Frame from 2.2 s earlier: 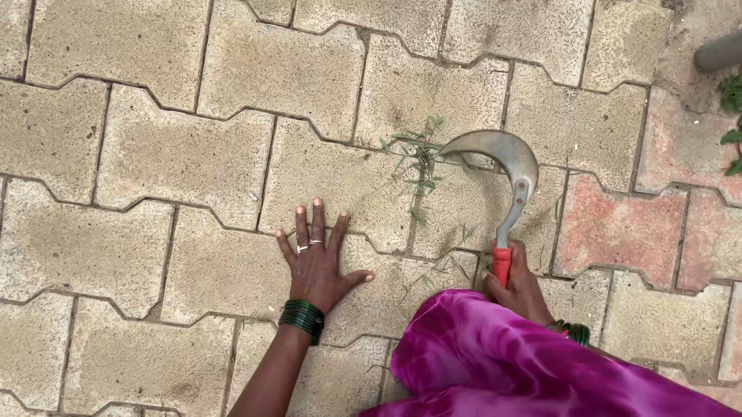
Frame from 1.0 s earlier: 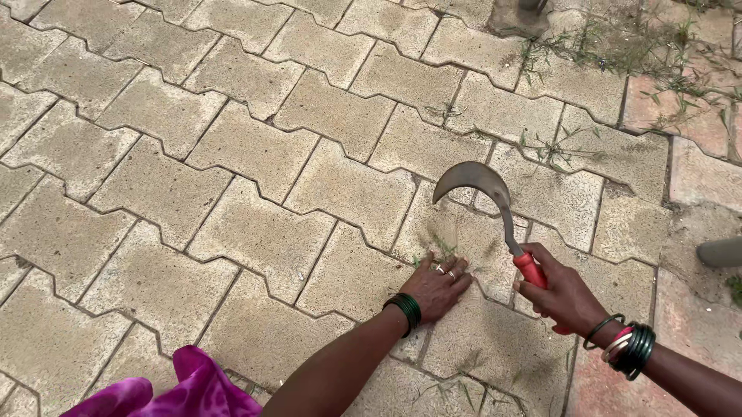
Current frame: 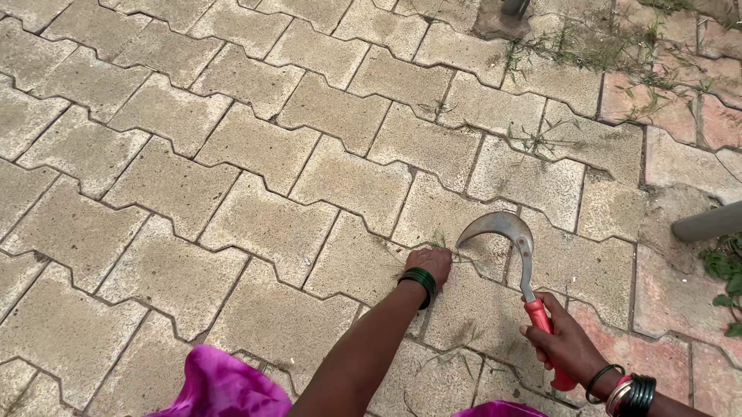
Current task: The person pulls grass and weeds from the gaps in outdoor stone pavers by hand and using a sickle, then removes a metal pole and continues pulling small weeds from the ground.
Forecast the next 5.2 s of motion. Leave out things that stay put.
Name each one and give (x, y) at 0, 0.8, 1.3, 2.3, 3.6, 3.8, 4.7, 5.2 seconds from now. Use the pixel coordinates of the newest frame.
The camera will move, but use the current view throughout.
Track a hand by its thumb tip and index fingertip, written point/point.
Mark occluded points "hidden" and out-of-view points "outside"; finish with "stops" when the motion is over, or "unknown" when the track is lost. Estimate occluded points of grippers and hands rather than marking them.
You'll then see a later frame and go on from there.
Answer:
sickle with red handle: (525, 255) (514, 269) (514, 281) (517, 258) (502, 282) (508, 281) (503, 276) (516, 258)
tuft of green grass: (438, 246) (439, 246) (445, 252) (457, 262) (449, 259) (448, 259) (449, 268) (451, 270)
left hand: (438, 263)/(440, 265) (434, 268)/(441, 263) (435, 266)/(437, 264) (432, 252)/(429, 254) stops
right hand: (522, 328)/(530, 302) (517, 340)/(526, 319) (519, 360)/(522, 335) (520, 346)/(527, 328) (511, 362)/(515, 344) (515, 350)/(523, 333) (520, 334)/(526, 318) (518, 343)/(527, 327)

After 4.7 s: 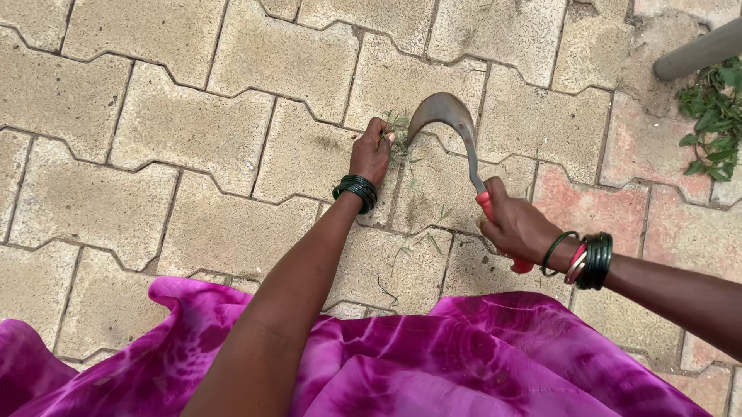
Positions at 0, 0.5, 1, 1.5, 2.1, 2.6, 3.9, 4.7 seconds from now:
sickle with red handle: (470, 144) (484, 120) (458, 153) (491, 107) (478, 121) (472, 159) (478, 113) (472, 143)
tuft of green grass: (399, 138) (402, 140) (398, 139) (402, 136) (404, 143) (400, 147) (402, 142) (396, 153)
left hand: (391, 133)/(386, 132) (393, 133)/(388, 134) (393, 133)/(387, 133) (400, 150)/(395, 134) (401, 156)/(397, 153) (400, 155)/(386, 149) (403, 156)/(394, 151) (387, 162)/(386, 151)
right hand: (488, 202)/(495, 185) (486, 211)/(496, 195) (471, 224)/(478, 205) (483, 204)/(490, 187) (485, 211)/(486, 192) (481, 224)/(482, 203) (483, 195)/(493, 177) (475, 221)/(481, 206)

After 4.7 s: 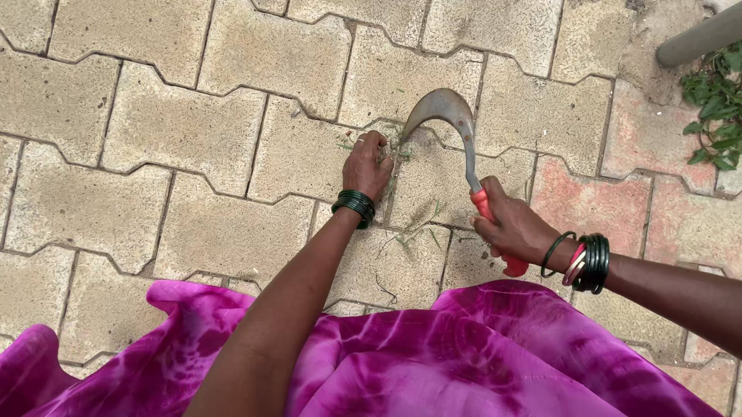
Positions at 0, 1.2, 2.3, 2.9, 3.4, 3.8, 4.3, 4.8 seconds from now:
sickle with red handle: (467, 139) (468, 138) (472, 133) (489, 116) (489, 124) (490, 123) (483, 128) (481, 126)
tuft of green grass: (392, 151) (397, 149) (389, 144) (396, 122) (396, 118) (384, 122) stops
left hand: (383, 160)/(382, 148) (391, 155)/(390, 149) (380, 153)/(377, 157) (393, 134)/(402, 125) (406, 140)/(404, 139) (400, 142)/(402, 137) (403, 151)/(401, 144) (408, 146)/(405, 144)
right hand: (472, 219)/(479, 203) (476, 214)/(482, 196) (480, 216)/(487, 196) (487, 202)/(493, 181) (495, 207)/(497, 186) stops

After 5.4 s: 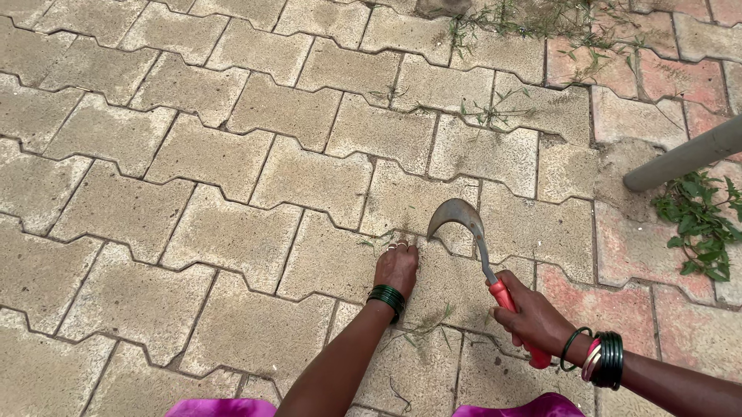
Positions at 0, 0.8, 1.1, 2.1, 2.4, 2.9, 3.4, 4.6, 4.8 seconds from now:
sickle with red handle: (480, 239) (485, 236) (464, 256) (464, 251) (466, 249) (465, 251) (522, 214) (488, 128) (453, 113)
tuft of green grass: (395, 239) (396, 240) (377, 235) (373, 234) (375, 235) (376, 236) (396, 254) (316, 218) (316, 218)
left hand: (403, 261)/(409, 257) (413, 263)/(411, 254) (382, 255)/(392, 246) (392, 270)/(389, 248) (393, 273)/(389, 252) (396, 274)/(390, 253) (407, 307)/(416, 278) (277, 345)/(263, 333) (310, 349)/(301, 330)
right hand: (495, 311)/(495, 289) (496, 307)/(499, 290) (483, 330)/(485, 308) (482, 318)/(489, 301) (480, 317)/(485, 298) (475, 320)/(482, 304) (516, 284)/(523, 272) (473, 185)/(478, 176) (442, 171)/(447, 161)

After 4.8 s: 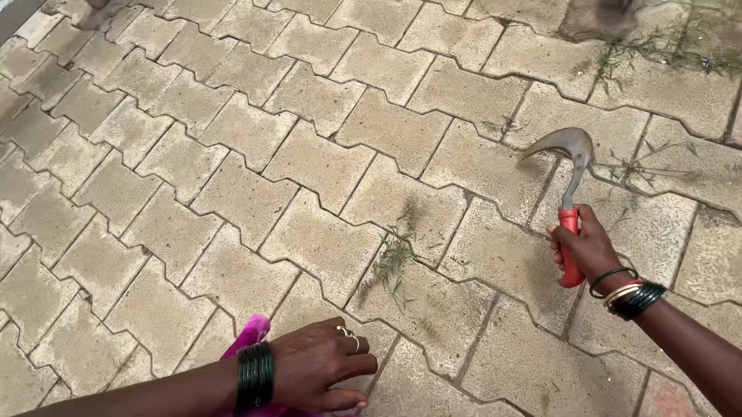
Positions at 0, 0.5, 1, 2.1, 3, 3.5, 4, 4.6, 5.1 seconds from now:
sickle with red handle: (580, 167) (614, 223) (613, 229) (643, 64) (578, 127) (581, 124) (583, 144) (587, 119) (555, 131)
small thin weed sprig: (503, 127) (503, 127) (503, 127) (514, 130) (506, 130) (514, 137) (533, 157) (500, 140) (503, 144)
left hand: (358, 399)/(355, 373) (474, 354)/(462, 327) (502, 223)/(505, 217) (505, 137)/(503, 138) (479, 130)/(496, 124) (508, 126)/(517, 125) (516, 142)/(512, 144) (486, 134)/(482, 130) (476, 132)/(480, 133)
right hand: (548, 231)/(558, 219) (605, 281)/(609, 273) (621, 293)/(627, 286) (603, 122)/(611, 122) (541, 171)/(553, 164) (533, 172)/(552, 162) (532, 187)/(550, 183) (534, 170)/(556, 158) (514, 186)/(532, 175)

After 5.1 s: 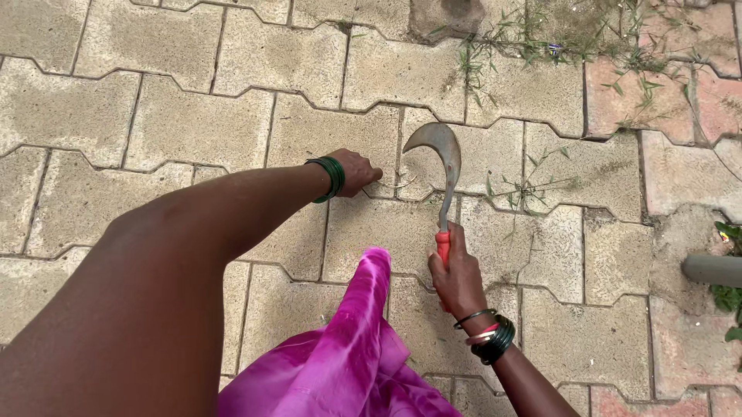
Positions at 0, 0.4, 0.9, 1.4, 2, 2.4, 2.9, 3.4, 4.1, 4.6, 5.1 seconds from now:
sickle with red handle: (452, 178) (430, 190) (432, 190) (441, 208) (478, 206) (482, 214) (473, 212) (466, 210) (447, 191) (432, 206) (433, 188)
small thin weed sprig: (394, 183) (387, 181) (385, 184) (377, 183) (399, 176) (404, 177) (402, 175) (409, 180) (368, 170) (387, 159) (383, 149)
left hand: (361, 178)/(365, 175) (353, 185)/(357, 184) (349, 183)/(351, 184) (352, 178)/(353, 180) (397, 172)/(392, 174) (397, 171)/(400, 173) (394, 161)/(393, 166) (401, 169)/(406, 167) (369, 166)/(364, 157) (381, 172)/(386, 168) (372, 178)/(376, 174)
right hand: (431, 256)/(443, 233) (426, 260)/(435, 234) (424, 264)/(436, 237) (424, 291)/(440, 258) (440, 278)/(457, 256) (443, 283)/(459, 260) (434, 281)/(449, 256) (432, 281)/(446, 257) (424, 273)/(438, 246) (420, 279)/(430, 255) (423, 270)/(436, 243)

